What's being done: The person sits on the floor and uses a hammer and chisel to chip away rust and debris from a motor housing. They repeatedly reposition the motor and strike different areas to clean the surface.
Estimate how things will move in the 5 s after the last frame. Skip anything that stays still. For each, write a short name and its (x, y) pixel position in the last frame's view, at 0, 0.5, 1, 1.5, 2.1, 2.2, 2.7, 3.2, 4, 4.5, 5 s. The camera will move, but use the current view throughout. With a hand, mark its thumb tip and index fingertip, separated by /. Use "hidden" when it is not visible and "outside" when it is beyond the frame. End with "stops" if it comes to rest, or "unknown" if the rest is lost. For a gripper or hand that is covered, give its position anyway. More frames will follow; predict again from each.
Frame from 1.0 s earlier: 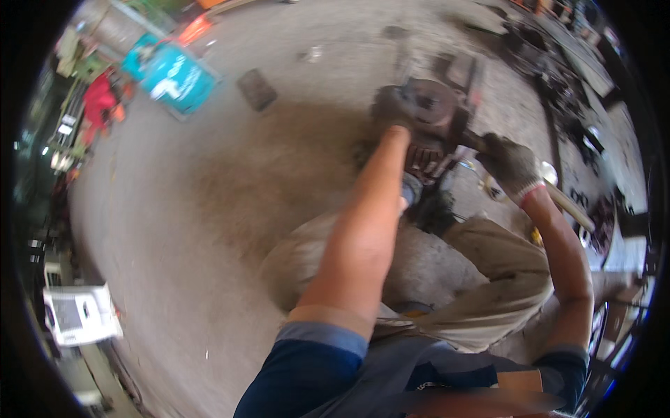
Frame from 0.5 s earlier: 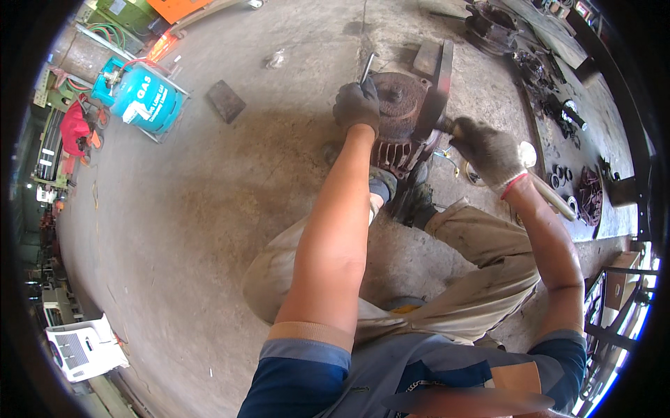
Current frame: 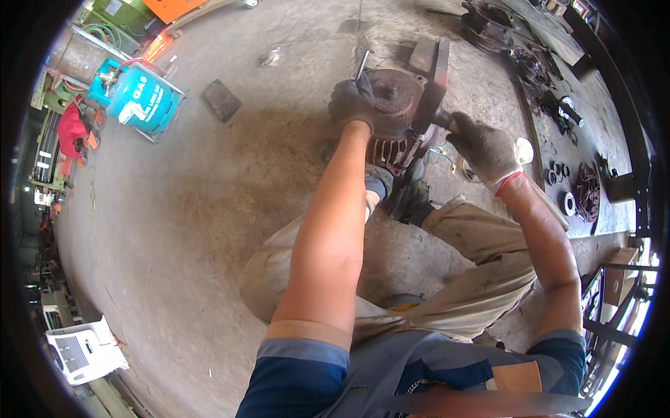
sledge hammer with wooden handle: (444, 119) (465, 92) (476, 98) (442, 131) (461, 105) (450, 118) (451, 110) (468, 98) (446, 119) (455, 106) (457, 116)
right hand: (454, 134)/(459, 114) (463, 123)/(470, 96) (469, 125)/(476, 98) (454, 139)/(458, 112) (456, 131)/(460, 101) (453, 138)/(456, 111) (457, 135)/(460, 106) (465, 123)/(473, 92) (458, 134)/(465, 105) stops

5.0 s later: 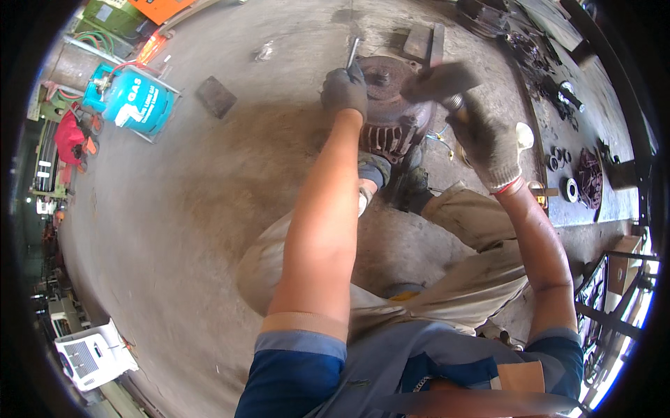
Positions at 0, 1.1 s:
sledge hammer with wooden handle: (451, 100) (434, 108)
right hand: (448, 119)/(453, 89) (443, 129)/(447, 102)

